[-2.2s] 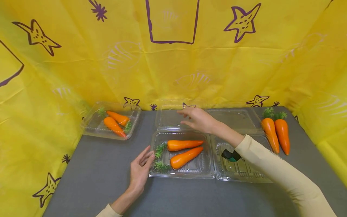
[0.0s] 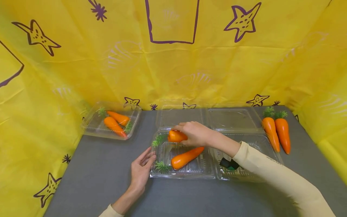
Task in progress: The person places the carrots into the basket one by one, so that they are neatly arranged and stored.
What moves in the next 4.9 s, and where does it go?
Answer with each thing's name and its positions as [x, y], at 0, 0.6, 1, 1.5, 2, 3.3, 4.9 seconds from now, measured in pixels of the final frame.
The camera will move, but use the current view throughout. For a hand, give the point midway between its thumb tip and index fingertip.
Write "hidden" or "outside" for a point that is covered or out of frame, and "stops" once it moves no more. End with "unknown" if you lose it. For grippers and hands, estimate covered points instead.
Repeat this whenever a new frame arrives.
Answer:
orange toy carrot with green top: [182, 136] [195, 119] [219, 108] [248, 106] [273, 113] [296, 134] [287, 132]
right hand: [175, 138] [190, 119] [216, 107] [245, 102] [271, 105] [298, 127] [292, 118]

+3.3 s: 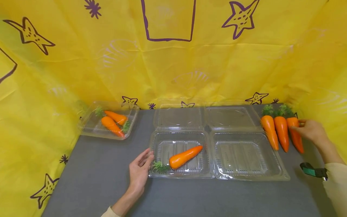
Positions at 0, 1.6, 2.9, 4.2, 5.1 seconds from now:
right hand: [298, 125] [291, 116] [202, 129] [179, 164] [182, 160]

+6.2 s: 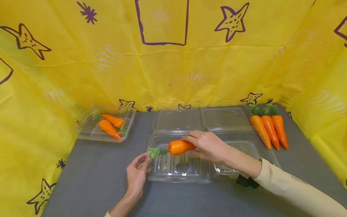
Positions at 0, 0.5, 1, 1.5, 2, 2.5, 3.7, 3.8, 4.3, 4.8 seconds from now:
orange toy carrot with green top: [185, 146] [207, 126] [254, 110] [275, 113] [292, 119] [297, 128] [291, 132] stops
right hand: [185, 147] [208, 128] [256, 114] [278, 114] [294, 119] [301, 129] [298, 128] [299, 126] [284, 116] [242, 105]

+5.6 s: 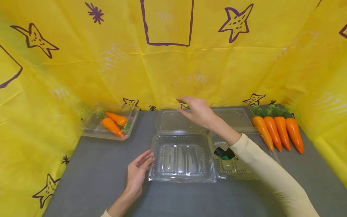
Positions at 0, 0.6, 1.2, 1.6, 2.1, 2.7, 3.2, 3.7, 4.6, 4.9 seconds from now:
left hand: [148, 156] [149, 155] [99, 129] [82, 120] [75, 125] [78, 130] [83, 133] [87, 140] stops
right hand: [175, 106] [143, 121] [136, 123] [131, 121] [128, 126] [126, 127] [129, 126] [136, 123] stops

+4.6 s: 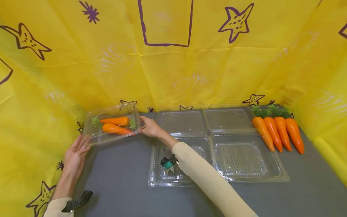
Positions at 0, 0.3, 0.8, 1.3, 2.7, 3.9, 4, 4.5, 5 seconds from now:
left hand: [80, 142] [81, 142] [90, 140] [89, 138] [92, 139] [100, 143] [99, 143] [100, 141] [97, 139]

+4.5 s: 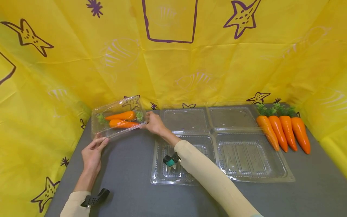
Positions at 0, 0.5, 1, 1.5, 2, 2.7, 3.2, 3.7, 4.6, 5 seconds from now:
clear plastic clamshell box with two carrots: [119, 119] [118, 119] [119, 120] [118, 123] [117, 123] [116, 124] [112, 129] [114, 132] [117, 132] [113, 133]
left hand: [103, 138] [100, 136] [95, 136] [95, 142] [83, 125] [86, 119] [83, 135] [82, 130] [116, 107] [107, 109]
right hand: [140, 121] [139, 119] [138, 117] [139, 115] [139, 115] [138, 117] [135, 115] [133, 117] [119, 147] [124, 140]

